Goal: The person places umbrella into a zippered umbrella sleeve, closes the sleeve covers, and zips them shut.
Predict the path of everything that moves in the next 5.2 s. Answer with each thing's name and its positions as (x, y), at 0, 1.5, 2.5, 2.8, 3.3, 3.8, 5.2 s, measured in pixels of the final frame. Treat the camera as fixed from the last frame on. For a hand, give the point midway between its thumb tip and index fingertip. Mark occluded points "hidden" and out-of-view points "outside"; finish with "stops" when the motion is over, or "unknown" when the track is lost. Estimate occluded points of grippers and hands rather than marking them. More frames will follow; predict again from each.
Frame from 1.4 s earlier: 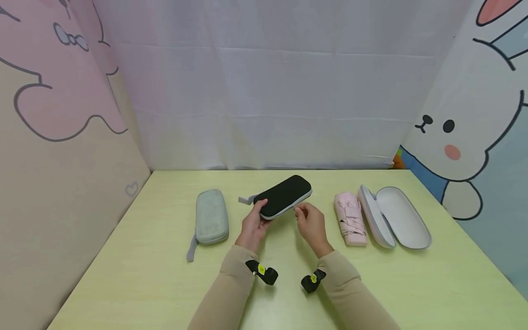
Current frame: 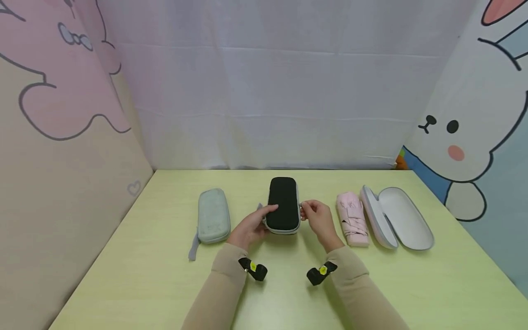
black zippered umbrella case: (283, 205) (275, 208) (271, 204) (269, 203) (267, 203) stops
left hand: (277, 210) (269, 209) (264, 204) (264, 203) stops

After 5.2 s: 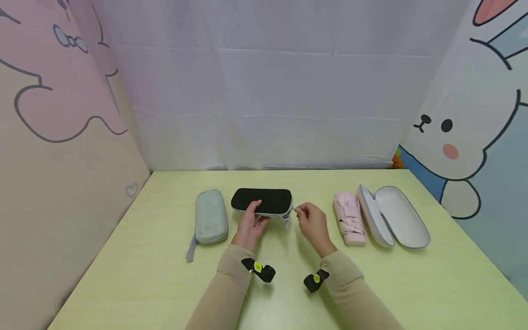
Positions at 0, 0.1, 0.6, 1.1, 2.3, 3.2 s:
black zippered umbrella case: (262, 203) (261, 202) (261, 202) (259, 202) (274, 216) (269, 213)
left hand: (259, 201) (258, 201) (258, 201) (258, 202) (266, 207) (304, 204)
right hand: (295, 211) (293, 213) (292, 213) (289, 216) (292, 218) (348, 203)

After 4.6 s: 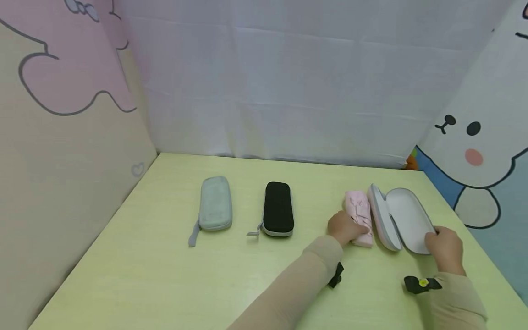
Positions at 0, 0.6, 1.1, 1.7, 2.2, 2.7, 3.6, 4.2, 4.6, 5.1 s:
folded pink umbrella: (359, 218) (358, 207) (378, 208) (376, 217) (376, 218) (373, 218) hidden hidden hidden hidden
pink zippered umbrella case: (396, 219) (395, 219) (397, 221) (390, 219) (389, 218) (384, 216) (376, 216) (366, 214) (351, 213) (343, 209)
left hand: (360, 227) (360, 215) (377, 219) (373, 224) (364, 216) (358, 213) (370, 222) (363, 219) (351, 210) (342, 207)
right hand: (433, 234) (432, 231) (428, 233) (427, 232) (423, 226) (406, 214) (389, 217) (377, 216) (363, 213) (356, 201)

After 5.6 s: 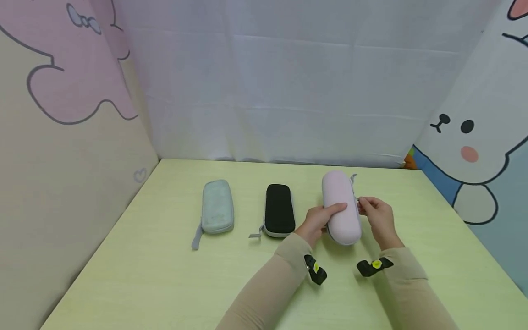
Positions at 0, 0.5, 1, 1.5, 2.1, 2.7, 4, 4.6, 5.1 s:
right hand: (358, 199) (356, 202) (357, 206) (357, 210) (359, 216) (361, 218) (363, 220) (363, 219) (359, 222)

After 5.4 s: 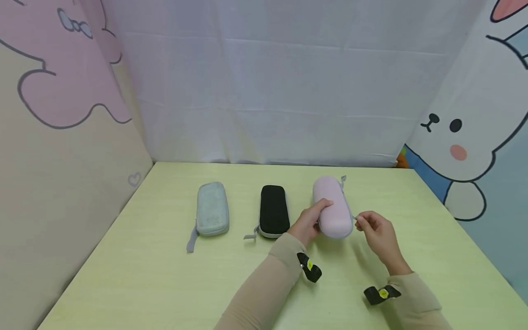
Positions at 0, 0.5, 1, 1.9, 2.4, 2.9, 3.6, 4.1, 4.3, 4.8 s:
pink zippered umbrella case: (332, 207) (333, 209) (329, 206) (331, 206) (326, 205) (330, 208) (326, 204) stops
left hand: (328, 206) (332, 208) (323, 204) (328, 206) (324, 204) (328, 206) (320, 199) stops

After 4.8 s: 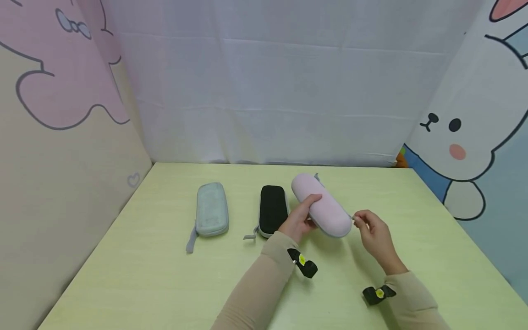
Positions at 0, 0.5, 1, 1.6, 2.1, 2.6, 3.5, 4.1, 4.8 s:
pink zippered umbrella case: (322, 205) (326, 208) (324, 206) (319, 206) (318, 200) (314, 200) (317, 198) (320, 197) (331, 198)
left hand: (318, 199) (323, 202) (315, 197) (308, 197) (312, 196) (308, 193) stops
right hand: (352, 219) (350, 223) (350, 220) (340, 225) (352, 218) (343, 223) (357, 218) (359, 215) (370, 212)

